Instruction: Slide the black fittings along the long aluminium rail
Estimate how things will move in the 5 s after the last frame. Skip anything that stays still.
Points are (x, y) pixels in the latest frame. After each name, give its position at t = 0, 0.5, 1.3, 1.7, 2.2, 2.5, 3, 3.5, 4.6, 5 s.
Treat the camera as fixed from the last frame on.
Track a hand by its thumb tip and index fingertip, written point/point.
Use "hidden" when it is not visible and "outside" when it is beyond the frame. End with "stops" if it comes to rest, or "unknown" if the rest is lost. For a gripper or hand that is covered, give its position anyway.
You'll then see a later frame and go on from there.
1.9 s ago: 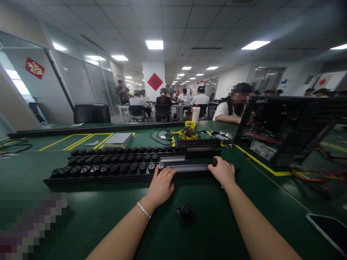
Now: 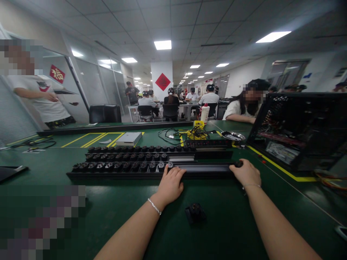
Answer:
black plastic fitting: (239, 164) (241, 163) (244, 164) (246, 164) (248, 163) (248, 164) (249, 165) (251, 165) (267, 163) (212, 196)
right hand: (232, 164)/(239, 161) (235, 164)/(241, 161) (238, 164)/(243, 161) (239, 164)/(245, 160) (239, 164)/(246, 160) (241, 164)/(245, 161) (243, 165)/(245, 161) (244, 164)/(247, 162) (258, 161)/(255, 157) (214, 205)/(208, 196)

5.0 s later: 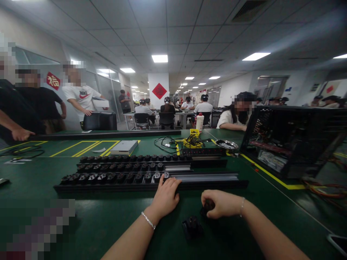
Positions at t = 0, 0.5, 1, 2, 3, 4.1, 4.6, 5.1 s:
black plastic fitting: (208, 207) (186, 218) stops
black plastic fitting: (166, 176) (166, 176) (165, 175) (171, 175) (177, 175) (177, 174) (177, 175) (181, 174)
left hand: (176, 194)/(182, 182) (160, 176)/(165, 169) (161, 177)/(162, 173) stops
right hand: (211, 217)/(204, 208) (194, 190)/(192, 189) (164, 178)/(164, 172) (170, 177)/(169, 173) (174, 177)/(175, 173) (174, 175)/(175, 174) (175, 175)/(176, 174) (179, 176)/(180, 174)

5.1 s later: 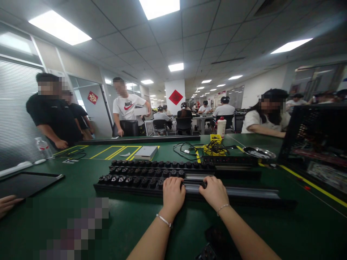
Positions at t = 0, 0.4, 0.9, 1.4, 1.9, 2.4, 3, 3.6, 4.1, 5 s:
black plastic fitting: (204, 184) (207, 185) (212, 185) (213, 185) (217, 185) (220, 185) (224, 186) (227, 186) (229, 185) (235, 187)
right hand: (202, 186)/(204, 184) (206, 186)/(206, 185) (210, 186)/(211, 185) (211, 187)/(212, 185) (215, 187)/(216, 184) (217, 187)/(219, 184) (220, 187)/(223, 186) (224, 187)/(226, 182) (226, 187)/(227, 182) (230, 188)/(233, 186)

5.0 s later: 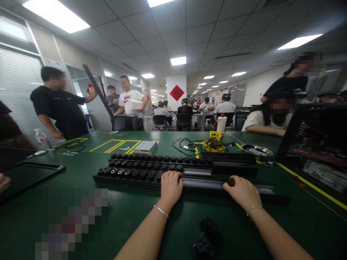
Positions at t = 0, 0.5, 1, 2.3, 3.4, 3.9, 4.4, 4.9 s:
black plastic fitting: (232, 182) (233, 181) (237, 182) (246, 182) (255, 185) (258, 185) (262, 186) (266, 186)
right hand: (226, 183)/(229, 181) (229, 182)/(232, 178) (233, 183)/(235, 179) (241, 184)/(244, 180) (249, 185)/(252, 181) (251, 185)/(255, 182) unknown

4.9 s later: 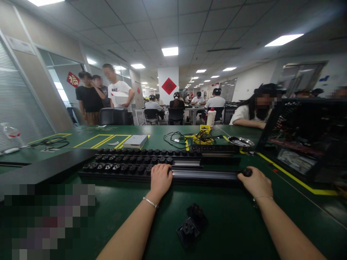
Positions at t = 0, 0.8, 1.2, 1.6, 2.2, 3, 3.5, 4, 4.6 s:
black plastic fitting: (247, 173) (252, 173) (255, 173) (257, 173) (260, 173) (263, 174) (278, 184) (232, 194) (195, 247)
left hand: (170, 171)/(172, 168) (170, 171)/(172, 168) (170, 171)/(172, 168) (170, 171)/(172, 168) (170, 171)/(172, 168) (170, 171)/(172, 168) (170, 172)/(172, 168) (170, 171)/(172, 168) (162, 170)/(166, 164)
right hand: (240, 172)/(248, 168) (244, 172)/(252, 168) (247, 173)/(253, 169) (249, 173)/(258, 169) (251, 173)/(259, 170) (256, 173)/(260, 172) (272, 178)/(276, 179) (231, 201)/(222, 195) (197, 190)/(196, 192)

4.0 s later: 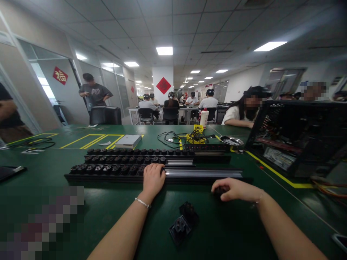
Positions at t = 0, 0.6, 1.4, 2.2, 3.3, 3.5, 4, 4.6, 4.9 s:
black plastic fitting: (222, 191) (186, 244) stops
black plastic fitting: hidden (159, 169) (161, 170) (167, 170) (169, 169) (170, 169) (174, 169) (178, 169) (182, 169)
left hand: (163, 171)/(165, 167) (155, 170)/(159, 164) (152, 166)/(155, 166) (155, 169)/(154, 166) stops
right hand: (221, 198)/(213, 192) (189, 189)/(188, 190) (158, 172)/(161, 168) (165, 171)/(167, 169) (168, 170)/(171, 167) (170, 170)/(173, 167) (173, 170)/(177, 167) (177, 171)/(181, 168) (181, 171)/(182, 166)

